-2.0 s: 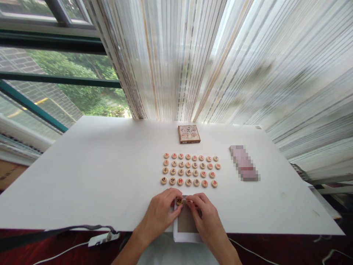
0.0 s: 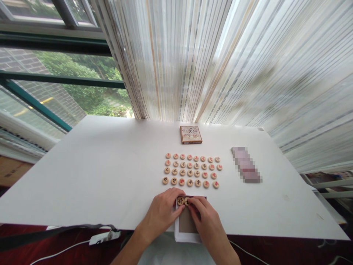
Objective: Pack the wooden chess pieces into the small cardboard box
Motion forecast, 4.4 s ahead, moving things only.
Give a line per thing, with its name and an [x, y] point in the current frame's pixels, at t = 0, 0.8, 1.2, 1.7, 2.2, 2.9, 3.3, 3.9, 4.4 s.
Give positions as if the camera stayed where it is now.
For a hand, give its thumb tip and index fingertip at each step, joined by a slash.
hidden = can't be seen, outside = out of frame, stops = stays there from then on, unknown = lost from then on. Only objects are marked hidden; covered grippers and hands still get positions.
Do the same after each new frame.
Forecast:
right hand: [192, 205]/[185, 201] [199, 206]/[195, 195] [193, 205]/[189, 196] [193, 205]/[188, 196] [193, 206]/[187, 196] [193, 207]/[189, 204] [193, 206]/[188, 204] [195, 207]/[190, 204] [211, 202]/[207, 198]

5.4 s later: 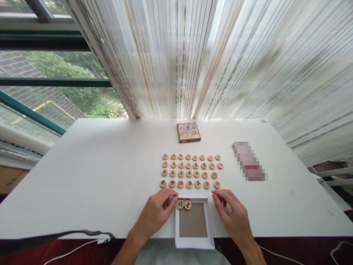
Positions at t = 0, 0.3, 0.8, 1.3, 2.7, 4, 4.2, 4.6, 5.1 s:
round wooden chess piece with black character: [218, 157] [218, 157] [218, 157] [220, 153] [215, 209] [192, 211] stops
left hand: [176, 198]/[179, 197] [175, 199]/[177, 198] [175, 199]/[178, 199] [176, 199]/[178, 199] [182, 209]/[184, 201] [192, 216]/[194, 205] stops
right hand: [216, 196]/[212, 192] [221, 164]/[219, 160] [217, 157]/[216, 153] [218, 155]/[218, 153] [218, 215]/[216, 205] [196, 218]/[193, 209] [197, 217]/[194, 208] stops

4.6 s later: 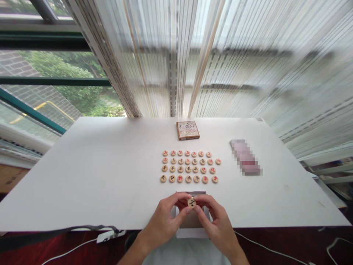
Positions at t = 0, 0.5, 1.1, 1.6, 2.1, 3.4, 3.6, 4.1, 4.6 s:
round wooden chess piece with black character: [191, 202] [191, 203] [193, 206] [193, 207] [193, 204] [195, 206] [194, 204] [193, 204] [198, 204]
left hand: [191, 208]/[193, 199] [191, 208]/[194, 199] [190, 212]/[196, 203] [191, 213]/[196, 204] [193, 211]/[195, 200] [192, 203]/[196, 199] [192, 205]/[195, 199] [189, 208]/[193, 201] [179, 201]/[183, 195]

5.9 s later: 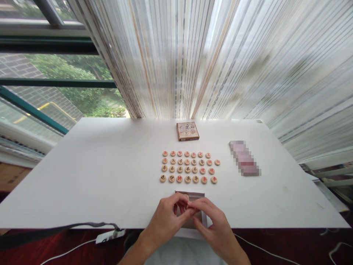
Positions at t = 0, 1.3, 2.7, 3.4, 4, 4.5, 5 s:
round wooden chess piece with black character: [190, 207] [202, 200] [201, 203] [196, 205] [193, 204] [189, 204] [188, 203]
left hand: [194, 209]/[192, 205] [184, 202]/[186, 196] [180, 205]/[182, 195] [183, 206]/[186, 196] [180, 207]/[184, 195] [174, 203]/[180, 194] [174, 204]/[180, 196]
right hand: [195, 215]/[187, 205] [205, 202]/[199, 196] [203, 201]/[197, 198] [196, 206]/[191, 201] [195, 205]/[189, 201] [190, 205]/[185, 205] [189, 205]/[185, 203]

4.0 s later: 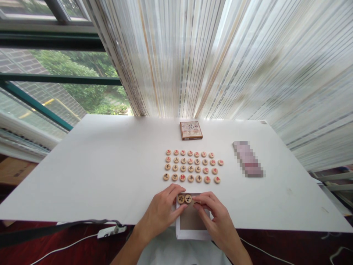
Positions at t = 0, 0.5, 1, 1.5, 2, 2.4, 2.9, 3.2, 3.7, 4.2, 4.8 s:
round wooden chess piece with black character: [197, 203] [192, 203] [192, 202] [181, 211] [182, 209] stops
left hand: [184, 205]/[187, 194] [177, 201]/[184, 193] [178, 202]/[183, 195] [177, 203]/[183, 197] [177, 212]/[185, 198] [180, 212]/[188, 196] [180, 211]/[187, 196] [180, 212]/[189, 196] [181, 212]/[188, 196] [181, 211]/[186, 205] [181, 212]/[186, 205]
right hand: [198, 204]/[192, 200] [194, 204]/[188, 203] [193, 204]/[188, 201] [183, 209]/[183, 213] [185, 209]/[184, 212] [196, 206]/[190, 203] [194, 203]/[190, 204] stops

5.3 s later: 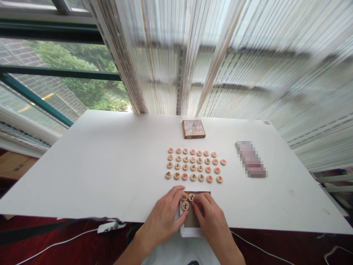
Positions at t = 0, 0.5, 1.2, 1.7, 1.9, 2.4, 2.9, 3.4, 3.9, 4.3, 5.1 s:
round wooden chess piece with dark marking: [207, 160] [207, 160] [207, 160] [207, 160] [207, 160] [207, 160] [207, 160] [208, 161] [208, 162] [207, 161] [191, 190]
left hand: [183, 211]/[188, 199] [181, 197]/[183, 193] [178, 190]/[180, 189] [182, 194]/[184, 192] [182, 195]/[184, 192] [177, 188]/[179, 188] [179, 194]/[182, 196] [188, 202]/[191, 200] [186, 201]/[189, 200] [183, 199]/[187, 198] [188, 191]/[188, 189]
right hand: [197, 201]/[192, 203] [208, 198]/[204, 196] [215, 193]/[212, 190] [210, 195]/[207, 192] [210, 194]/[207, 192] [217, 184]/[214, 180] [210, 162]/[209, 161] [207, 161]/[208, 163] [207, 161]/[208, 162] [207, 160]/[207, 161] [193, 196]/[189, 189]

